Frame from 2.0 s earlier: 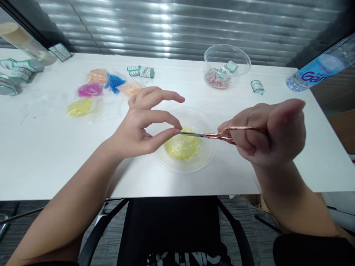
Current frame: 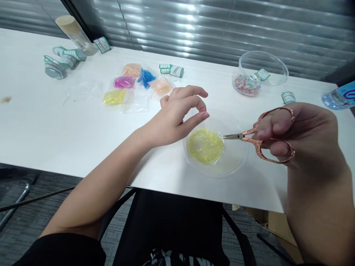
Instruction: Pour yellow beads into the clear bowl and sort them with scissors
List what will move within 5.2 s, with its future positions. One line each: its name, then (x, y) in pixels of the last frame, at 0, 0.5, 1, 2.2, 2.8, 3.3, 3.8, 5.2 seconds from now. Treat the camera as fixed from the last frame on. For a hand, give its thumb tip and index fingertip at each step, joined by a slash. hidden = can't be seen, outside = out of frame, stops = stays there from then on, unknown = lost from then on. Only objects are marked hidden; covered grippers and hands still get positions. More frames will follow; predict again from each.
rose gold scissors: (251, 136) (255, 134) (255, 128) (256, 125) (245, 133) (248, 134) (250, 122) (242, 132)
left hand: (205, 115)/(201, 118) (203, 114)/(200, 120) (203, 113)/(198, 121) (201, 122)/(210, 122) stops
right hand: (271, 155)/(277, 133) (307, 126)/(270, 125) (277, 117)/(262, 121) (250, 129)/(256, 125) (240, 140)/(248, 134) (243, 141)/(256, 137) (245, 128)/(255, 118) (234, 140)/(243, 132)

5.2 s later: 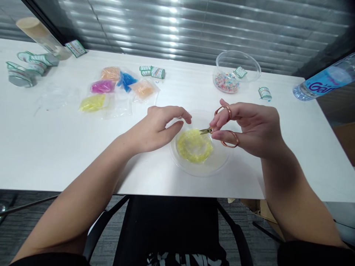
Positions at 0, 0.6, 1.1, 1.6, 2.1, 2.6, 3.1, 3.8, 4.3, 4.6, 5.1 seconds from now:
rose gold scissors: (217, 129) (208, 156) (224, 135) (213, 130) (203, 140) (213, 159) (213, 151) (209, 136) (209, 153) (205, 152) (222, 133)
right hand: (211, 138)/(219, 129) (211, 171)/(212, 159) (217, 141)/(225, 136) (210, 139)/(215, 130) (205, 154)/(207, 144) (215, 171)/(216, 159) (214, 163)/(219, 154) (210, 149)/(210, 139) (211, 166)/(215, 157) (208, 164)/(207, 155) (218, 138)/(220, 134)

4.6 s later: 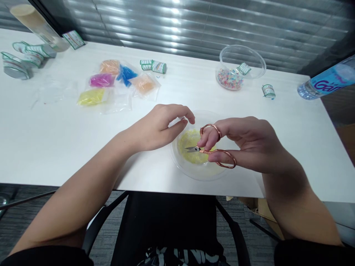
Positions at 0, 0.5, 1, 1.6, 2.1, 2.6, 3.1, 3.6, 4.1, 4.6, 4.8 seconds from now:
rose gold scissors: (207, 149) (225, 130) (221, 136) (224, 132) (230, 140) (233, 145) (224, 144) (226, 142) (223, 152) (221, 140) (220, 142)
right hand: (209, 162)/(209, 152) (221, 136)/(224, 131) (216, 144)/(219, 137) (221, 139)/(225, 133) (223, 146)/(230, 140) (225, 154)/(235, 147) (222, 155)/(227, 143) (226, 153)/(229, 145) (223, 163)/(224, 157) (219, 150)/(223, 140) (219, 154)/(222, 144)

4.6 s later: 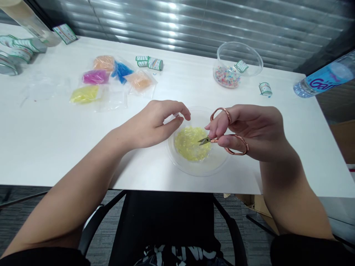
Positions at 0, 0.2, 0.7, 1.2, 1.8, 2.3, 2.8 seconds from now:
rose gold scissors: (217, 137) (217, 140) (211, 147) (210, 148) (218, 138) (217, 133) (240, 109)
left hand: (180, 121)/(190, 121) (180, 120)/(190, 121) (180, 120)/(189, 121) (180, 120)/(189, 121) (181, 123)/(191, 122) (182, 120)/(192, 120) (182, 108)/(190, 107)
right hand: (216, 147)/(219, 137) (216, 151)/(219, 141) (210, 161)/(215, 153) (207, 161)/(212, 154) (230, 149)/(225, 138) (223, 143)/(225, 130) (256, 105)/(253, 104)

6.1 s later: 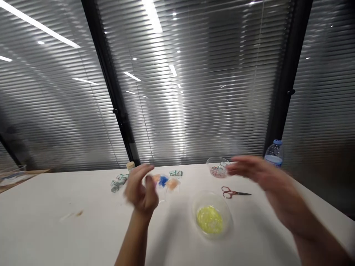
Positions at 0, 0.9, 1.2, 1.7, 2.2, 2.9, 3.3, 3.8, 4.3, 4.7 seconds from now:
clear bowl of yellow beads: (212, 215) (212, 215) (212, 215) (212, 215) (212, 215) (212, 196) (214, 184) (211, 179) (209, 180) (207, 180)
bag of blue beads: (163, 180) (166, 169) (172, 170) (167, 181) stops
bag of peach beads: (172, 184) (172, 184) (172, 184) (172, 184) (172, 184) (172, 184) (183, 181) stops
left hand: (148, 177)/(149, 168) (169, 170)/(163, 168) (174, 170)/(173, 173) (167, 178)/(160, 172) (173, 185)/(166, 184) (171, 181)/(168, 180) (185, 182)/(183, 181) (190, 181)/(183, 169) (186, 176)/(178, 170) (184, 177)/(181, 175)
right hand: (248, 172)/(232, 160) (207, 176)/(205, 178) (207, 174)/(206, 177) (207, 174)/(206, 179) (207, 176)/(206, 180) (213, 184)/(218, 187) (212, 172)/(214, 175) (212, 171)/(214, 173) (212, 174)/(213, 176) (212, 175)/(212, 176)

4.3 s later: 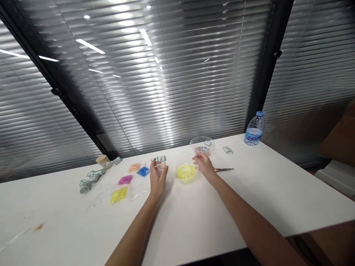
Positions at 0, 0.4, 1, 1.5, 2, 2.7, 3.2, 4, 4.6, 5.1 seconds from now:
rose gold scissors: (219, 170) (219, 170) (219, 170) (207, 171) (205, 154) (173, 178) (167, 171) (184, 158) (171, 162) (142, 154)
bag of peach beads: (161, 168) (160, 169) (163, 173) (163, 173) (159, 179) (161, 179) (159, 175) (152, 172) (155, 171) (157, 169)
left hand: (165, 165)/(156, 159) (163, 166)/(161, 163) (172, 169)/(167, 167) (172, 169)/(166, 168) (169, 175)/(166, 172) (175, 174)/(168, 172) (174, 171)/(166, 170) (164, 171)/(161, 167) (168, 171)/(160, 165) (173, 173)/(164, 159)
right hand: (194, 157)/(195, 158) (194, 158)/(195, 159) (213, 163)/(212, 162) (208, 168)/(209, 169) (210, 148)/(213, 150) (179, 176)/(182, 172) (183, 174)/(176, 172) (198, 160)/(201, 162) (197, 161)/(200, 161) (192, 163)/(194, 162)

